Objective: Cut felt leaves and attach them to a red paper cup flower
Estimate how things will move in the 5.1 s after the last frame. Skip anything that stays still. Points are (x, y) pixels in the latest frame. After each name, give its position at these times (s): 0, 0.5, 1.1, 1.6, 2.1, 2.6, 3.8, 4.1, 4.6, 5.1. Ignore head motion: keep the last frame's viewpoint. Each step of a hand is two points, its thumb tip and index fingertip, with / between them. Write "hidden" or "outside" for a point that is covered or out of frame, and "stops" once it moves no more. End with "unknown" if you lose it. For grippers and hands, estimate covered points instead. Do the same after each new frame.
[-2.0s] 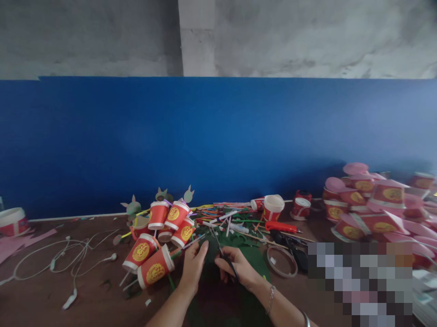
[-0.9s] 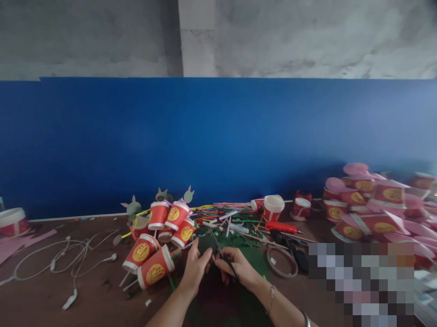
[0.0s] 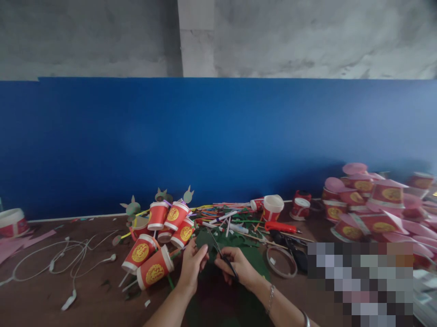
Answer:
left hand: (208, 244)/(207, 242) (212, 245)/(209, 242) (212, 246)/(210, 244) (211, 244)/(208, 244) (211, 245)/(209, 244) (213, 245)/(210, 250) (211, 245)/(207, 255) (211, 245)/(209, 254) (209, 243)/(210, 250) (211, 245)/(211, 249)

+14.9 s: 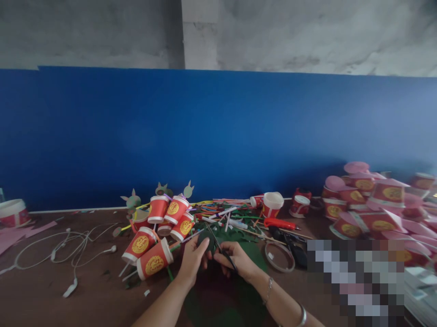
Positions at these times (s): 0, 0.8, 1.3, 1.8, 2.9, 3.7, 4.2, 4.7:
black-handled scissors: (221, 249) (222, 250) (225, 245) (225, 241) (222, 247) stops
left hand: (210, 238)/(210, 247) (211, 240)/(208, 248) (213, 242)/(212, 242) (211, 239)/(210, 249) (209, 238)/(208, 238) stops
right hand: (212, 258)/(216, 259) (213, 258)/(218, 259) (216, 250)/(218, 251) (217, 247)/(221, 249) (214, 255)/(216, 254) (213, 255)/(216, 256) (213, 254)/(218, 257) (214, 256)/(219, 257)

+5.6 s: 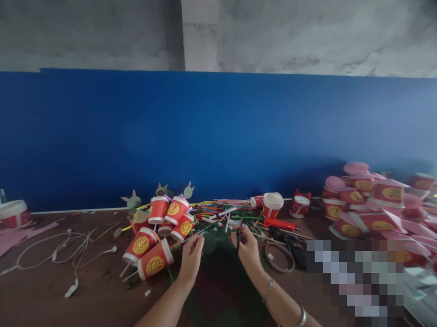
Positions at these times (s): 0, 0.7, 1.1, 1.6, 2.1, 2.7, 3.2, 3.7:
black-handled scissors: (238, 238) (236, 238) (235, 240) (222, 249) stops
small dark green felt piece: (209, 243) (206, 261) hidden hidden hidden hidden hidden hidden
left hand: (204, 237)/(201, 249) (204, 249)/(205, 253) (207, 252)/(211, 240) (198, 236)/(200, 239) (203, 238)/(205, 242) stops
right hand: (230, 234)/(232, 230) (228, 237)/(230, 231) (225, 237)/(229, 232) (213, 255)/(214, 250) (212, 258)/(212, 257) (214, 257)/(214, 260) (213, 256)/(214, 256) (213, 258)/(217, 259)

